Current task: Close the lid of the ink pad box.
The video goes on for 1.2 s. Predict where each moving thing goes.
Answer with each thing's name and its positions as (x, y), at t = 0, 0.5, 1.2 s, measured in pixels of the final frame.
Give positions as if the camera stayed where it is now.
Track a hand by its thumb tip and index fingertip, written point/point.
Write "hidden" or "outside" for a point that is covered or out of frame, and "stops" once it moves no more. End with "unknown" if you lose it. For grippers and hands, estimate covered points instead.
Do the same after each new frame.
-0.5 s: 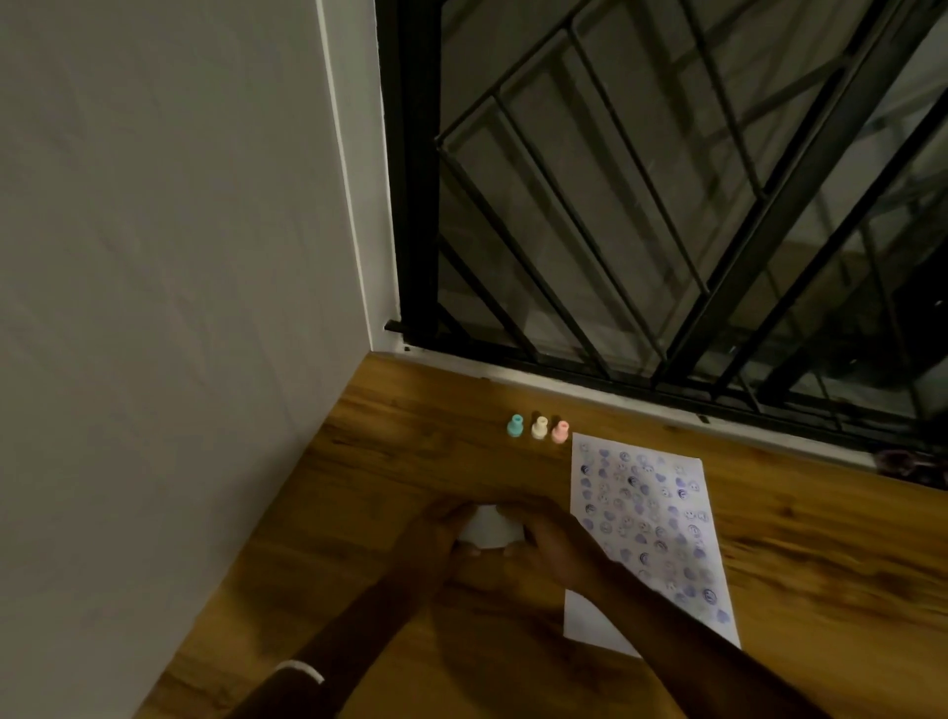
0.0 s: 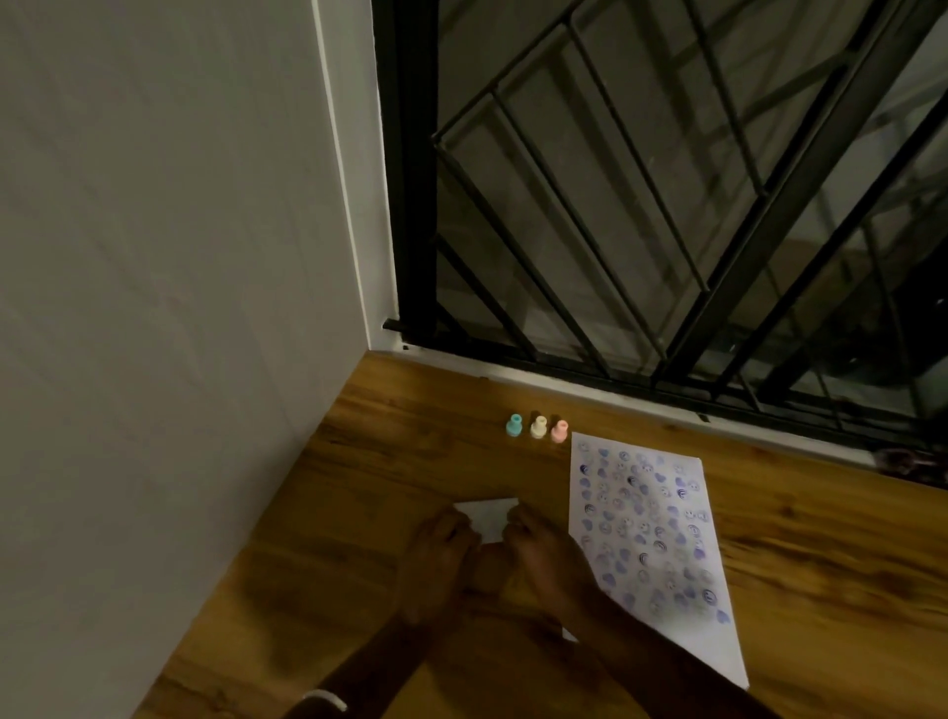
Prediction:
white rectangular ink pad box: (487, 520) (480, 495) (468, 430)
left hand: (480, 575)/(481, 556) (473, 555)/(467, 524) (468, 472)/(452, 429)
right hand: (515, 555)/(503, 532) (500, 554)/(496, 509) (467, 492)/(477, 441)

